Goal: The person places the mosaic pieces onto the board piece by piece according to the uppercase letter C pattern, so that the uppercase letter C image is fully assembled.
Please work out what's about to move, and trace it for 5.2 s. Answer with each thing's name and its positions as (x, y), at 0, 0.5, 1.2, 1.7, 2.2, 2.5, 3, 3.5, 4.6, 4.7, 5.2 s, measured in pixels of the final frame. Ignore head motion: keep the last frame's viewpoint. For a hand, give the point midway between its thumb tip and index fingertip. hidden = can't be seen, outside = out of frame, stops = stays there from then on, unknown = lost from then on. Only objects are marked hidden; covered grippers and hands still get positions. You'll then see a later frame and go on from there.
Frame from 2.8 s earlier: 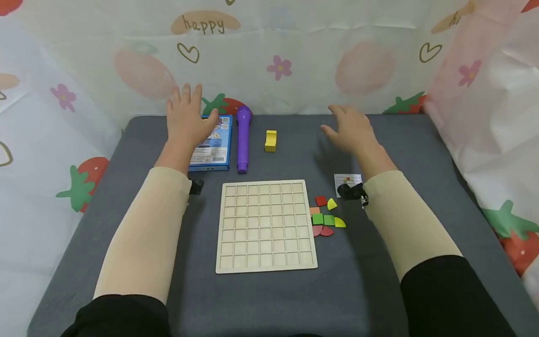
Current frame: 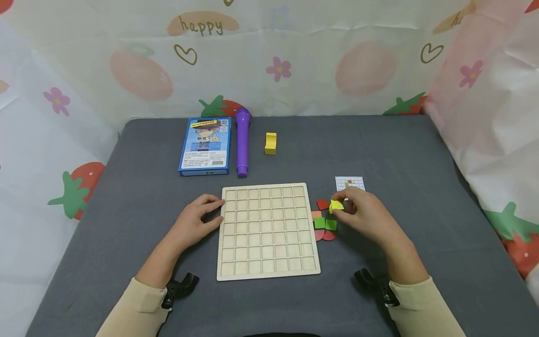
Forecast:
yellow quarter-circle tile: (337, 205) (317, 194) (281, 191) (277, 201) stops
red square tile: (323, 204) (323, 204) (323, 204) (323, 204) (323, 204) (323, 204) (323, 204) (323, 204) (319, 195) (316, 191) (293, 184)
right hand: (325, 205) (307, 194) (275, 192) (271, 202) (271, 202) (275, 200) (296, 193) (324, 201) (316, 195) (314, 192) (292, 186)

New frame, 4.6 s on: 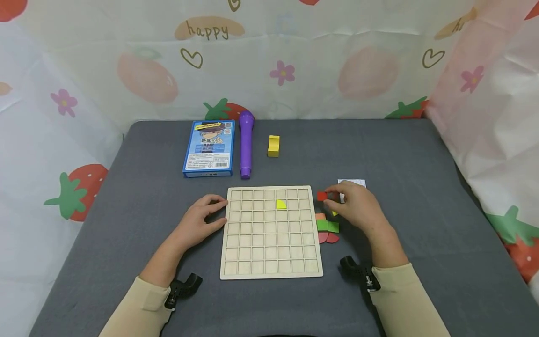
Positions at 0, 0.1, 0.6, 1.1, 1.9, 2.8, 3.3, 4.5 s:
red square tile: (322, 197) (320, 193) (296, 185) (274, 194) (269, 204) stops
yellow quarter-circle tile: (334, 213) (334, 213) (334, 213) (334, 213) (334, 213) (334, 213) (334, 213) (329, 201)
right hand: (318, 197) (317, 194) (295, 187) (274, 195) (269, 203) (292, 192) (318, 194) (324, 199)

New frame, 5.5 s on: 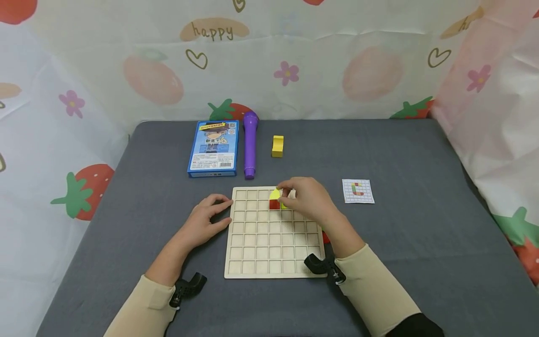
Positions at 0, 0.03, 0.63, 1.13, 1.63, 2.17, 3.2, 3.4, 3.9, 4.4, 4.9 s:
yellow quarter-circle tile: (275, 195) (274, 196) (262, 205) stops
green square tile: (327, 226) (327, 226) (327, 226) (327, 226) (327, 226) (327, 226) (327, 226) (327, 225) (327, 210) (307, 196) (273, 207)
right hand: (276, 193) (274, 194) (263, 203) (264, 203) (269, 200) (296, 197) (324, 221) (323, 222) (323, 209) (304, 195) (274, 205)

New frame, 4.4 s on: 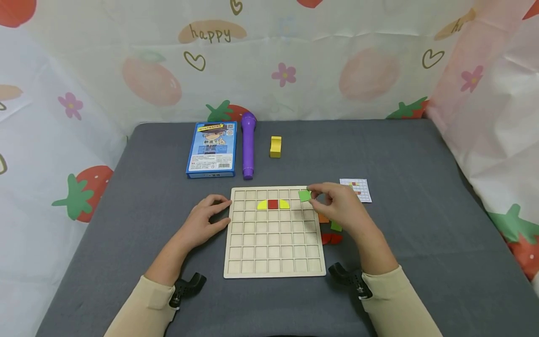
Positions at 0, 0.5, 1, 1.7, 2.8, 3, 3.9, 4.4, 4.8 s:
green square tile: (305, 196) (271, 207) (261, 216) stops
green square tile: (336, 227) (336, 227) (336, 227) (336, 227) (337, 225) (335, 227) (337, 220) (325, 205) (300, 202)
right hand: (302, 195) (272, 205) (262, 214) (265, 214) (331, 220) (333, 224) (332, 220) (322, 204) (298, 201)

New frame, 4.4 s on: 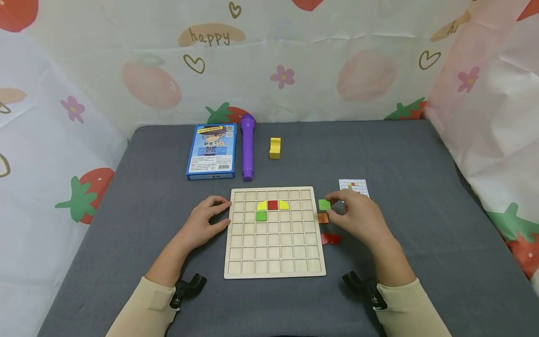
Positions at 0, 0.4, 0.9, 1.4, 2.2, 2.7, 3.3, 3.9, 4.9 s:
green square tile: (324, 205) (299, 202) (263, 220) (261, 227) stops
red quarter-circle tile: (325, 239) (325, 239) (325, 239) (325, 239) (325, 239) (325, 239) (325, 233) (304, 220) (262, 239)
right hand: (321, 204) (297, 201) (265, 218) (262, 225) (280, 222) (313, 223) (318, 231) (302, 220) (262, 235)

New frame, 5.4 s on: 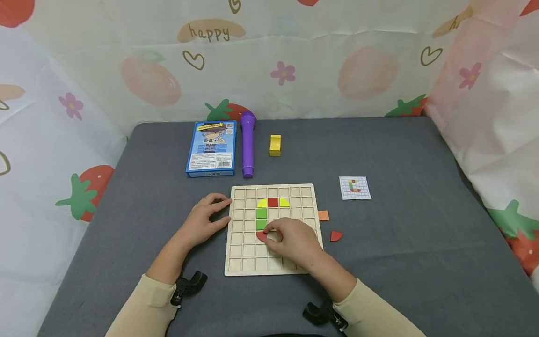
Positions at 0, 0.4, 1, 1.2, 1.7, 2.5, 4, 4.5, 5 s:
orange square tile: (323, 215) (323, 215) (323, 215) (323, 216) (324, 214) (296, 215) (274, 236) stops
right hand: (263, 232) (271, 227) (307, 211) (317, 212) (320, 211) (296, 213) (283, 229) (319, 229) (327, 234)

